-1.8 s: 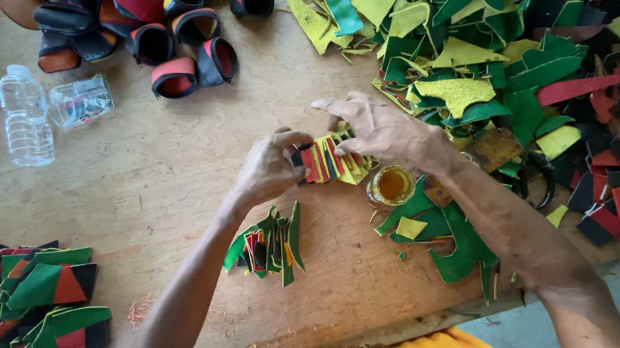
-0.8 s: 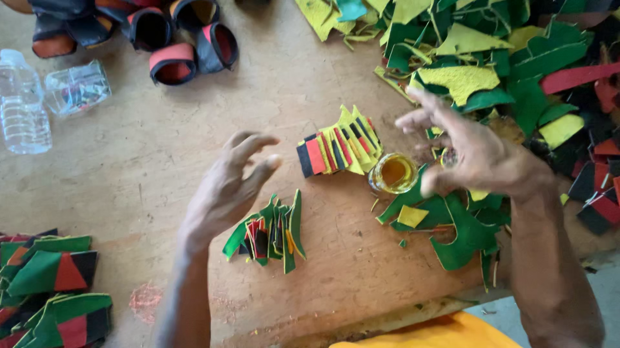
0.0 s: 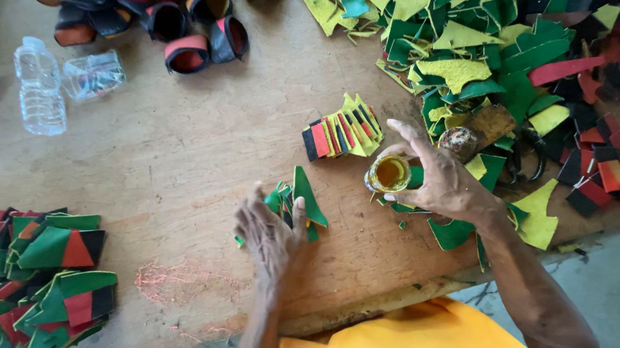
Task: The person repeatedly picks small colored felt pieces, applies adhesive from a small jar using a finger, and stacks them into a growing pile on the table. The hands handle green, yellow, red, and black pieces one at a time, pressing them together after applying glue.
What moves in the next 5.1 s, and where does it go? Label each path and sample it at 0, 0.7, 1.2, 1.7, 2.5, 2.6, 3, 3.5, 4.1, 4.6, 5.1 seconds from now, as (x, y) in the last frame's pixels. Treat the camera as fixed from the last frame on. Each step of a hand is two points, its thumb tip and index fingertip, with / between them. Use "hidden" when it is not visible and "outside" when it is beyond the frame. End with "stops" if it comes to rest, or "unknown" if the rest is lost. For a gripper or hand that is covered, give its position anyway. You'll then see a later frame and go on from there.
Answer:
small glass glue jar: (388, 174) (375, 183) stops
tapered green piece with yellow back: (307, 195) (307, 195) (311, 191) (322, 183) (328, 215) (328, 215) (331, 217) (326, 208) (304, 180) (307, 182) (336, 210)
left hand: (301, 201)/(258, 186) (316, 200)/(293, 176) (318, 193)/(298, 171) (318, 202)/(315, 175) (320, 209)/(315, 188) (321, 209)/(315, 189) (324, 210)/(320, 188) (315, 201)/(314, 178) (306, 192)/(293, 156) (308, 194)/(298, 160) (331, 216)/(325, 180)
right hand: (387, 199)/(391, 119) (393, 222)/(377, 177) (399, 214)/(374, 173) (411, 233)/(390, 193) (365, 258)/(356, 174) (358, 256)/(345, 170) (350, 252)/(339, 165) (351, 238)/(334, 182) (353, 245)/(326, 216) (364, 233)/(326, 226) (352, 197)/(338, 154)

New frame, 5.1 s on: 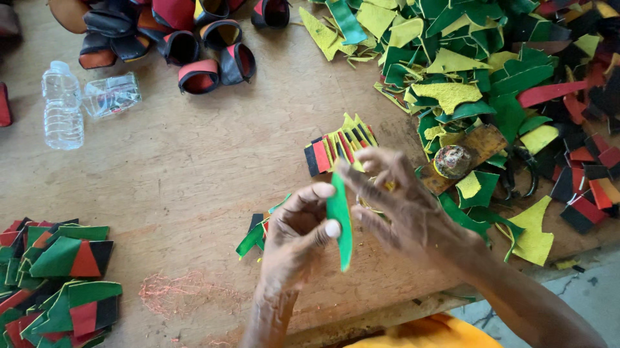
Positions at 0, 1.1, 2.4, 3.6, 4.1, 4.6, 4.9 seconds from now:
tapered green piece with yellow back: (340, 218) (323, 158) (318, 160) stops
black and yellow felt piece: hidden (316, 216) (316, 216) (322, 215) (340, 216) (341, 215) (336, 211)
left hand: (335, 226)/(330, 192) (313, 167)/(315, 152) (315, 213)/(316, 196) (318, 216)/(307, 198) (335, 223)/(329, 194) (334, 222)/(331, 194) (331, 217)/(327, 187)
right hand: (355, 209)/(342, 167) (412, 198)/(415, 150) (396, 219)/(383, 194) (404, 249)/(391, 190) (374, 259)/(359, 190) (377, 266)/(357, 218) (367, 262)/(349, 221)

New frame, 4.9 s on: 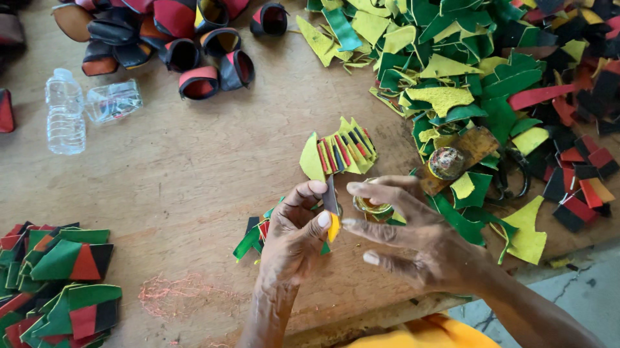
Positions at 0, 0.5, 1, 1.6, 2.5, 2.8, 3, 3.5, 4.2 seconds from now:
black and yellow felt piece: (331, 210) (329, 207) (338, 223) (305, 163) stops
rectangular green piece with yellow back: (313, 228) (313, 228) (313, 228) (313, 228) (313, 228) (313, 228) (310, 223) (303, 213) (308, 229)
left hand: (326, 215)/(323, 187) (325, 214)/(322, 186) (333, 228)/(330, 196) (303, 182)/(306, 169) (290, 183)/(296, 166) (310, 231)/(301, 199) (316, 233)/(309, 202) (292, 223)/(288, 212) (309, 219)/(306, 201)
right hand: (362, 258)/(343, 217) (361, 238)/(344, 218) (365, 209)/(341, 183) (415, 188)/(417, 141) (390, 234)/(369, 193) (383, 224)/(365, 197) (392, 226)/(374, 193) (399, 235)/(405, 189) (350, 277)/(327, 226)

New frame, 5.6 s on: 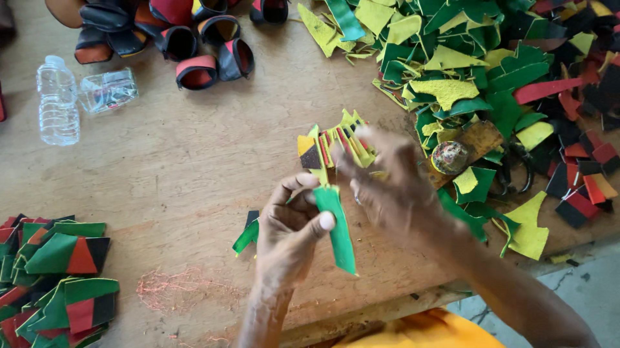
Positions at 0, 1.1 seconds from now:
rectangular green piece with yellow back: (336, 229) (292, 143)
left hand: (327, 220)/(315, 185) (292, 169)/(280, 137)
right hand: (360, 179)/(335, 154) (359, 212)/(365, 158)

